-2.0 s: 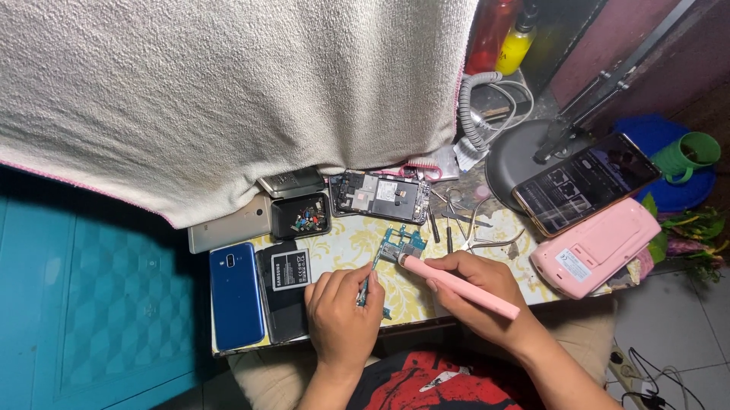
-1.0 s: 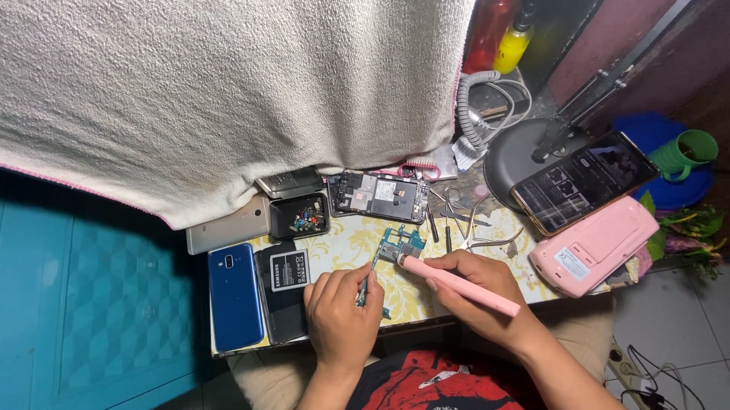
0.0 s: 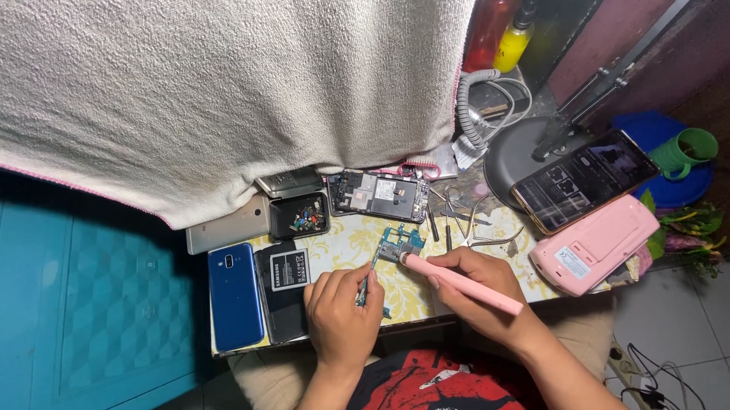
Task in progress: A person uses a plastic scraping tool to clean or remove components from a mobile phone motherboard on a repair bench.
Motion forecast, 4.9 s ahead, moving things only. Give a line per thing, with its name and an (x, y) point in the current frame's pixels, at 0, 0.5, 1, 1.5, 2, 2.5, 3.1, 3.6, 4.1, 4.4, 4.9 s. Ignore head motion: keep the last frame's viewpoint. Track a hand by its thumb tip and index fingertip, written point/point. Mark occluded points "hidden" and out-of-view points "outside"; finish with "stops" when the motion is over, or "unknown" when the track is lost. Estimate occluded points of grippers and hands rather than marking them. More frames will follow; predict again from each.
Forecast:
pink pen-shaped scraping tool: (460, 284) (458, 283) (457, 283) (484, 284) (473, 301) (484, 293) (483, 290) (478, 291) stops
left hand: (369, 275)/(371, 271) (369, 276)/(371, 272) (369, 276)/(371, 271) (368, 278)/(369, 267) (387, 288)/(369, 276) (390, 281)/(380, 253) (393, 274)/(386, 255) stops
right hand: (435, 282)/(428, 270) (433, 282)/(426, 268) (434, 281)/(424, 268) (458, 272)/(441, 249) (432, 285)/(439, 274) (442, 283)/(444, 283) (438, 283)/(438, 285) (434, 283)/(435, 285) stops

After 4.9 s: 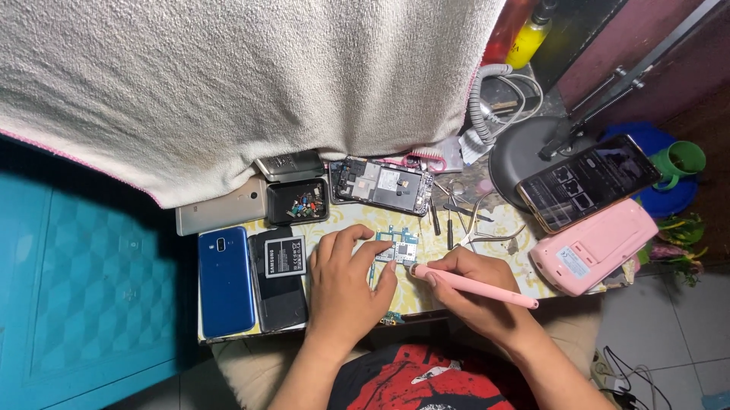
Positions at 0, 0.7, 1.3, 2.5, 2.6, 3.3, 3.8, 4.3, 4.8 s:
pink pen-shaped scraping tool: (473, 286) (474, 278) (477, 273) (483, 275) stops
right hand: (430, 278)/(430, 277) (433, 271)/(428, 267) (434, 265)/(430, 266) (440, 266)/(439, 269) (439, 267)/(438, 270) (438, 267)/(437, 270) (439, 269)/(442, 274) (443, 266)/(444, 269) (442, 264)/(441, 267)

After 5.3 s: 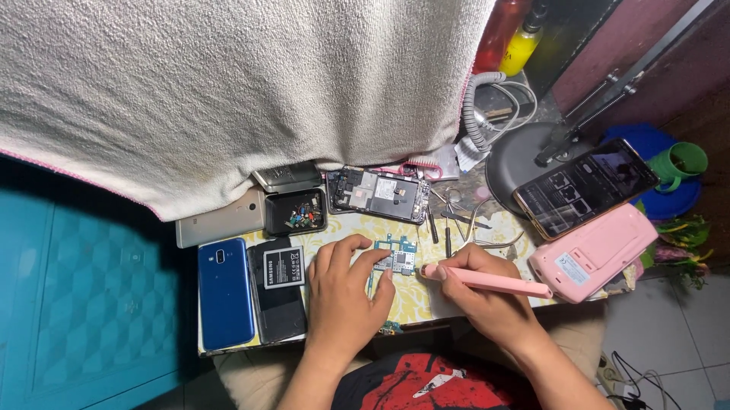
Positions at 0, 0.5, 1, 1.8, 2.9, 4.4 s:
pink pen-shaped scraping tool: (484, 280) (484, 292) (469, 321) (458, 313) (463, 314) (465, 289)
left hand: (387, 273)/(387, 254) (386, 274)/(383, 256) (384, 280)/(383, 266) (383, 276)/(383, 263) (384, 276)/(366, 241) (384, 276)/(363, 236)
right hand: (441, 272)/(438, 274) (440, 277)/(442, 269) (435, 295)/(445, 284) (423, 291)/(432, 282) (429, 290)/(437, 282) (430, 281)/(425, 271)

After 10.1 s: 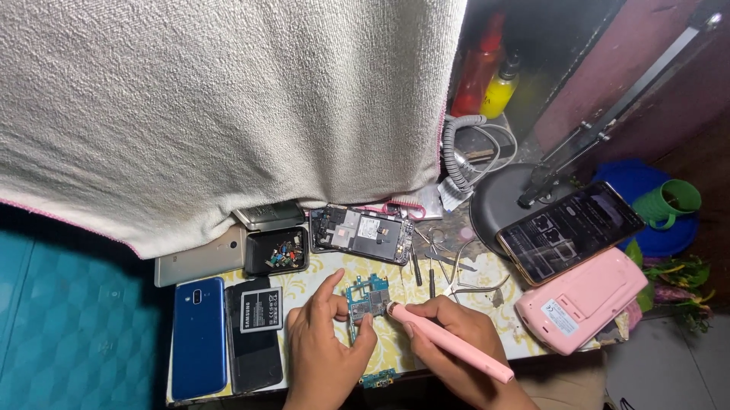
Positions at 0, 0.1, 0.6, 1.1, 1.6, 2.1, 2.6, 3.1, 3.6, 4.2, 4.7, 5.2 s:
right hand: (411, 328)/(406, 316) (412, 328)/(406, 315) (410, 330)/(408, 318) (410, 327)/(406, 313) (402, 317)/(405, 314) (399, 325)/(398, 316) (396, 321)/(395, 314) stops

